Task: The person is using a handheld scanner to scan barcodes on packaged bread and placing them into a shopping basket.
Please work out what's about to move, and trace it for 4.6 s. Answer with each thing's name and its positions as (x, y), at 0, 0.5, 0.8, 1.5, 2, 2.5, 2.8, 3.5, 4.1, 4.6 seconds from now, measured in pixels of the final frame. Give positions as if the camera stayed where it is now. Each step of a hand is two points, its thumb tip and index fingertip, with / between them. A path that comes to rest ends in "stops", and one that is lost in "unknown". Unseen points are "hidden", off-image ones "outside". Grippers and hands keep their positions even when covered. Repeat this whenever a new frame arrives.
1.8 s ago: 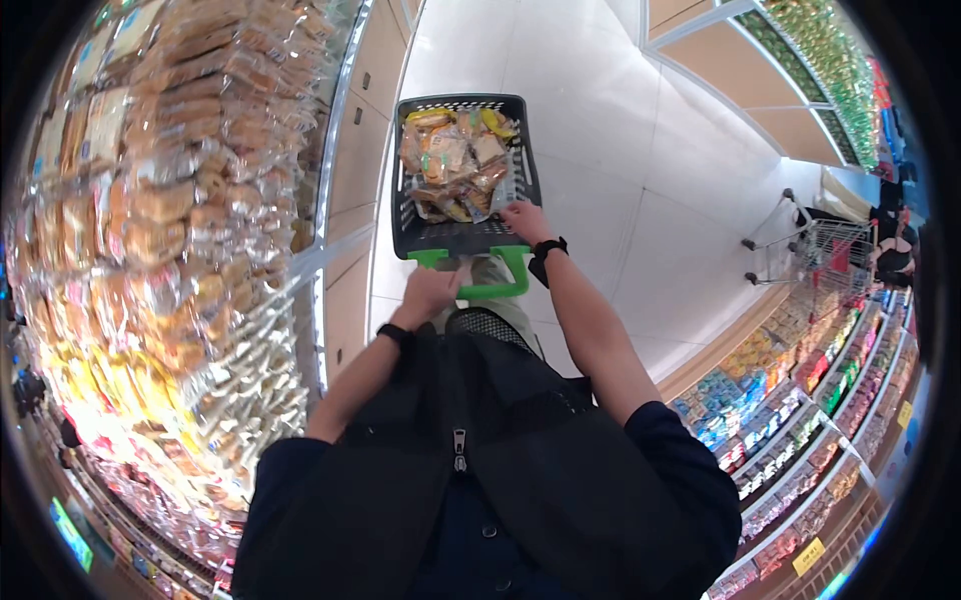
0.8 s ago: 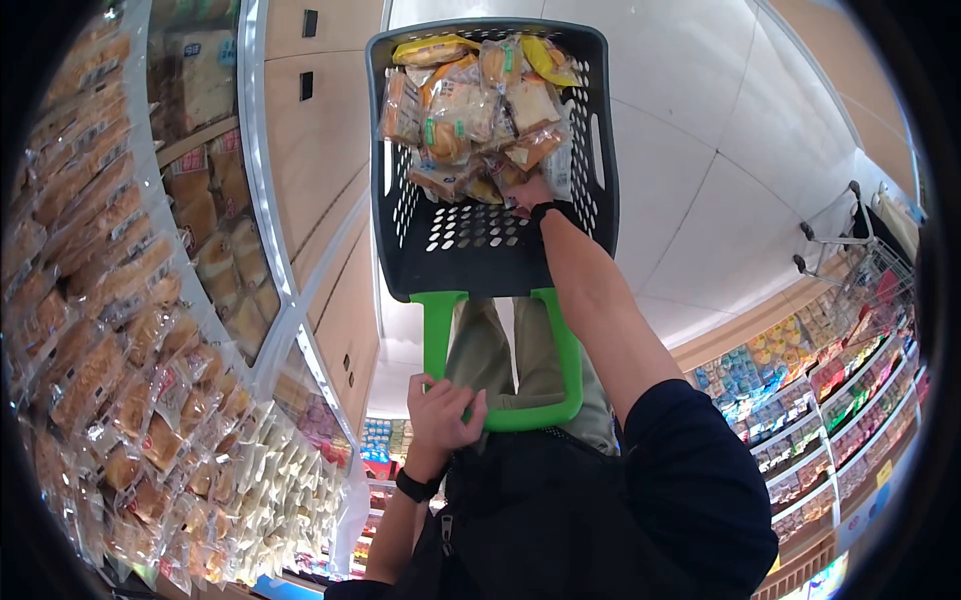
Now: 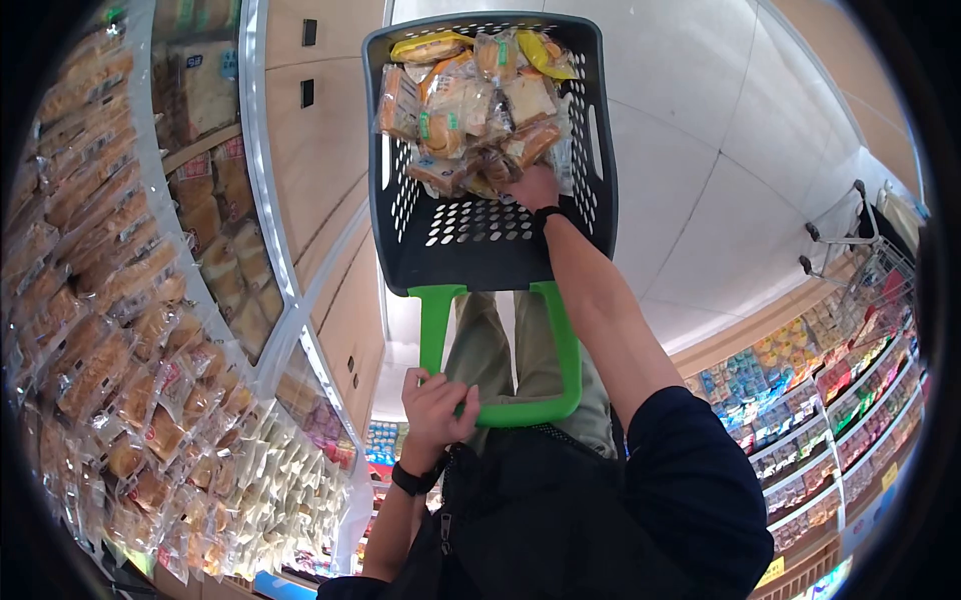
black shopping basket with green handle: (490, 157) (490, 155) (494, 139) (530, 78) (530, 78) (530, 78) (530, 78) (530, 78) (463, 445) (534, 374)
ridged bread in clear and white wrapper: (500, 169) (495, 182) (497, 236) outside outside outside outside outside hidden hidden
left hand: (471, 384)/(462, 396) (473, 384)/(466, 397) (478, 399)/(466, 411) outside outside outside outside outside (391, 588)/(378, 577) (488, 437)/(494, 418)
right hand: (500, 184)/(523, 174) (489, 186)/(497, 185) (498, 244)/(501, 233) outside outside/(379, 594) outside outside (411, 549)/(408, 540) (514, 466)/(525, 443) (531, 430)/(535, 410)

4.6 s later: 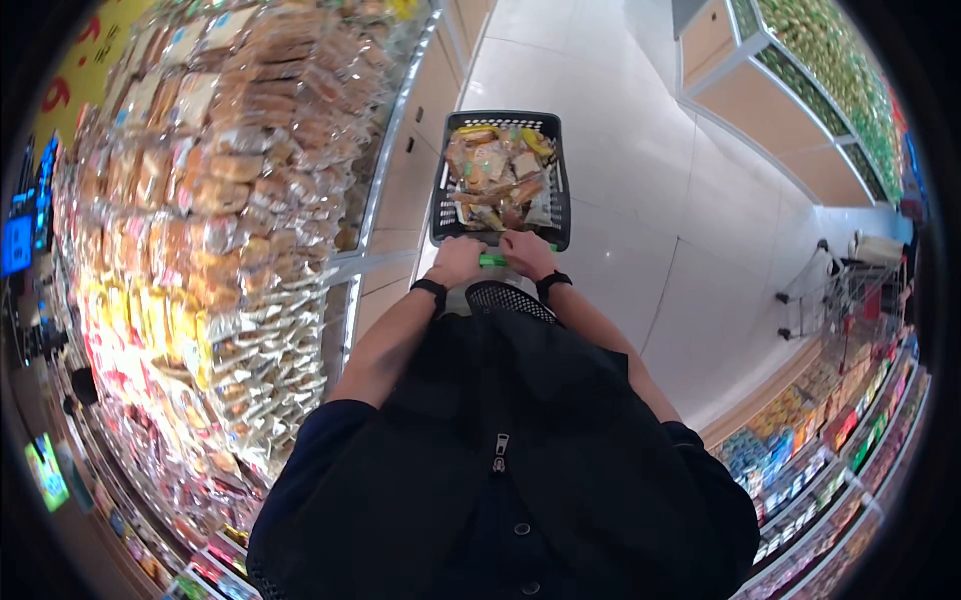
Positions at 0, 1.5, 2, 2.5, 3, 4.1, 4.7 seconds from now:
black shopping basket with green handle: (500, 180) (483, 58) (532, 14) outside outside outside outside
ridged bread in clear and white wrapper: hidden hidden hidden hidden hidden (582, 47) (587, 26)
left hand: (476, 264)/(481, 249) (468, 125)/(468, 125) (497, 70)/(500, 69) (514, 31)/(515, 34) outside outside outside
right hand: (503, 236)/(506, 238) (491, 105)/(500, 119) (522, 52)/(523, 62) (541, 18)/(543, 27) (546, 1)/(548, 11) (567, 45)/(568, 50) (575, 27)/(576, 30)

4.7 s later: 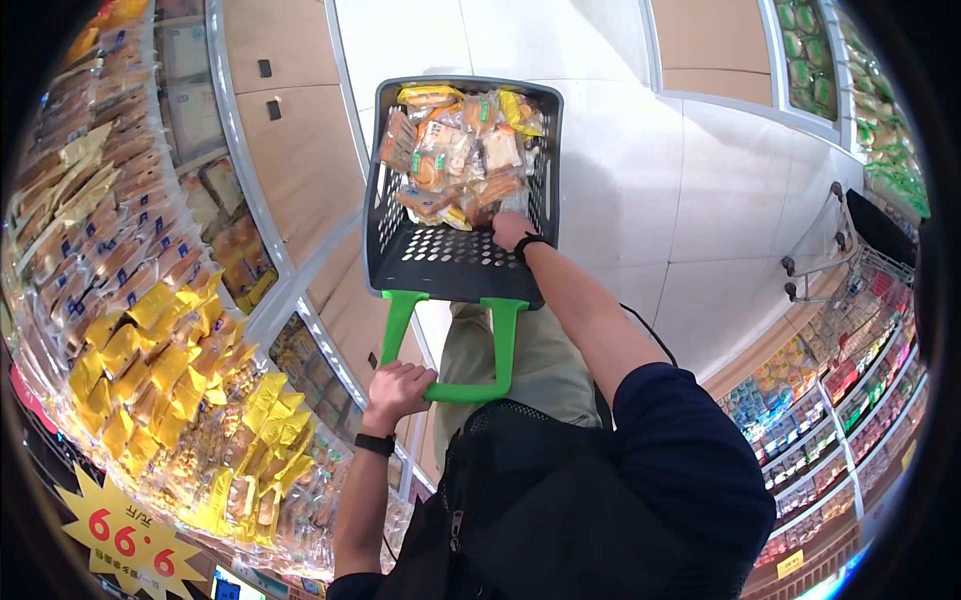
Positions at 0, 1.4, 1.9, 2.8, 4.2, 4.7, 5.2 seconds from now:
black shopping basket with green handle: (464, 190) (431, 556) (470, 376) (444, 420) (471, 500) (474, 509) (478, 510)
ridged bread in clear and white wrapper: (512, 202) (348, 519) (366, 539) (397, 554) (448, 589) outside (404, 595)
left hand: (425, 384)/(427, 378) (333, 523)/(333, 491) (371, 557)/(335, 521) (406, 561)/(385, 551) (451, 587)/(441, 589) outside (404, 595)/(393, 599)
right hand: (495, 234)/(498, 227) (423, 542)/(404, 535) (450, 415)/(447, 381) (459, 440)/(470, 431) (477, 507)/(483, 502) (480, 516)/(485, 512) (481, 515)/(486, 512)

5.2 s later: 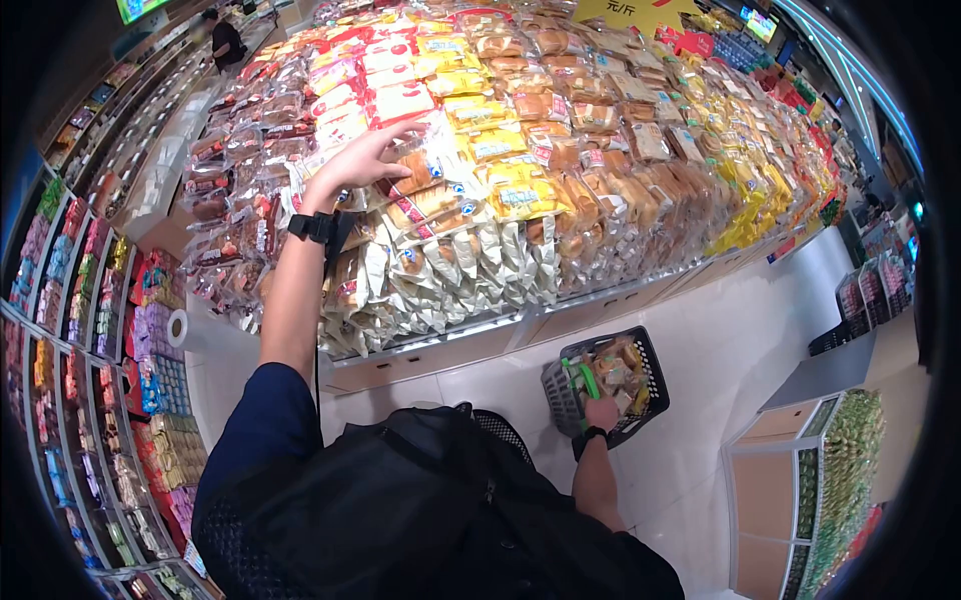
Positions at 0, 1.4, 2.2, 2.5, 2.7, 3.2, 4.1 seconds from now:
black shopping basket with green handle: (605, 387) (612, 391) (625, 388) (634, 390) (646, 385) (673, 358) (720, 324)
ridged bread in clear and white wrapper: (416, 168) (329, 148) (340, 171) (340, 171) hidden hidden hidden
left hand: (411, 168)/(423, 127) (317, 175)/(337, 135) (523, 258)/(519, 221) (602, 385)/(613, 366) (600, 403)/(625, 381) (632, 375)/(643, 366) (690, 337)/(690, 339)
right hand: (591, 397)/(599, 401) (591, 397)/(599, 399) (592, 401)/(603, 405) (594, 399)/(605, 406) (599, 395)/(609, 399) (629, 375)/(634, 376) (692, 343)/(690, 352)

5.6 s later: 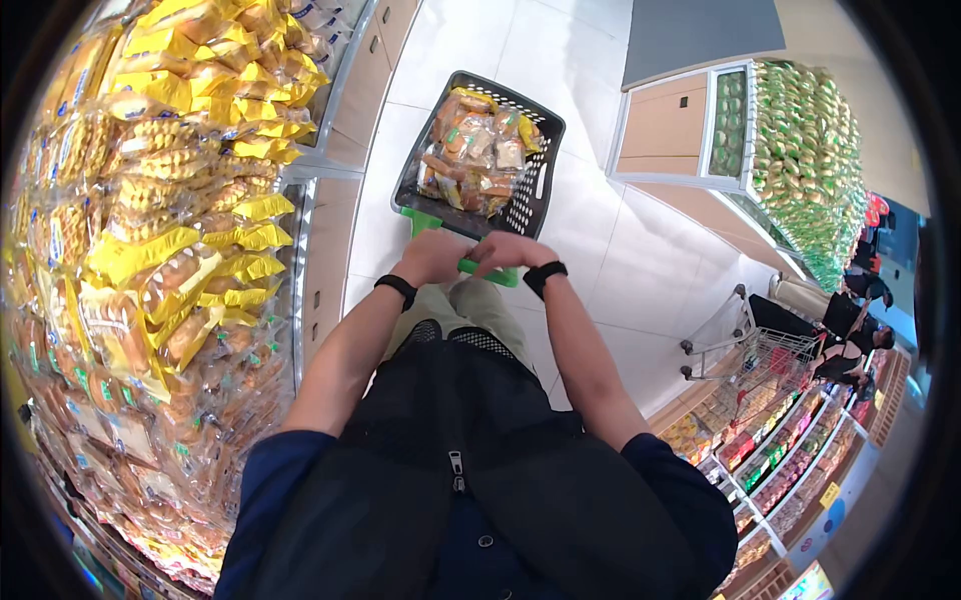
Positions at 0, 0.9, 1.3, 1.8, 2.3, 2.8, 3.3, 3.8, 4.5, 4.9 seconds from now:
black shopping basket with green handle: (479, 162) (463, 122) (466, 113) (465, 121) (474, 122) (501, 133) (510, 146) (510, 146) (466, 198) (469, 266)
ridged bread in clear and white wrapper: hidden hidden (419, 156) (418, 166) (427, 156) (513, 120) (479, 182) (385, 248) (294, 423) (322, 503)
left hand: (456, 262)/(462, 256) (454, 208)/(448, 215) (464, 197)/(457, 203) (464, 209)/(457, 214) (464, 221)/(466, 215) (465, 237)/(459, 203) (472, 216)/(448, 164) (393, 255)/(373, 226) (282, 433)/(293, 415) (305, 506)/(312, 491)
right hand: (478, 261)/(476, 259) (418, 163)/(423, 163) (420, 155)/(424, 147) (412, 171)/(423, 156) (428, 158)/(433, 165) (500, 153)/(507, 168) (482, 205)/(496, 221) (390, 261)/(362, 262) (434, 306)/(465, 290) (427, 374)/(452, 358)

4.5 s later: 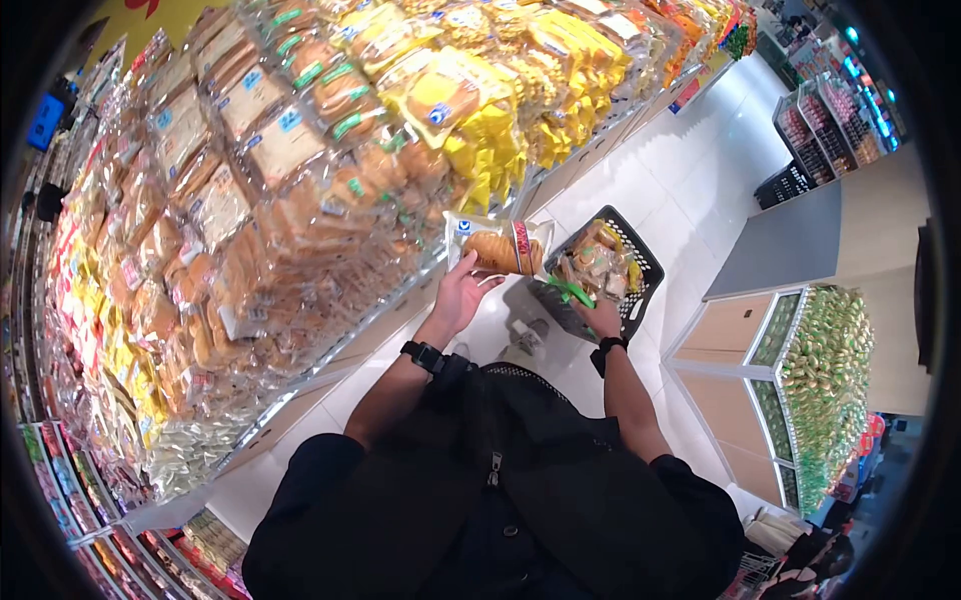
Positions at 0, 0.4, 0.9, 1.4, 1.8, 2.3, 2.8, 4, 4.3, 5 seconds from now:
black shopping basket with green handle: (601, 274) (579, 319) (557, 346) (504, 387) (464, 419) (444, 432) (445, 437) (467, 422) (479, 412) (506, 380)
ridged bread in clear and white wrapper: (499, 246) (427, 338) (352, 443) (155, 493) (109, 484) (102, 471) (108, 472) (112, 460) hidden hidden
left hand: (470, 250)/(490, 248) (391, 336)/(415, 328) (323, 444)/(347, 425) (140, 498)/(138, 477) (100, 488)/(99, 475) (95, 470)/(92, 471) (114, 480)/(107, 477) (131, 463)/(102, 447) (171, 492)/(142, 481) (455, 441)/(457, 433)
right hand: (575, 301)/(594, 310) (537, 349)/(557, 353) (507, 392)/(528, 387) (447, 445)/(472, 444) (406, 474)/(424, 473) (382, 478)/(401, 484) (374, 481)/(399, 487) (401, 477)/(418, 478) (412, 463)/(428, 465) (471, 451)/(478, 450)

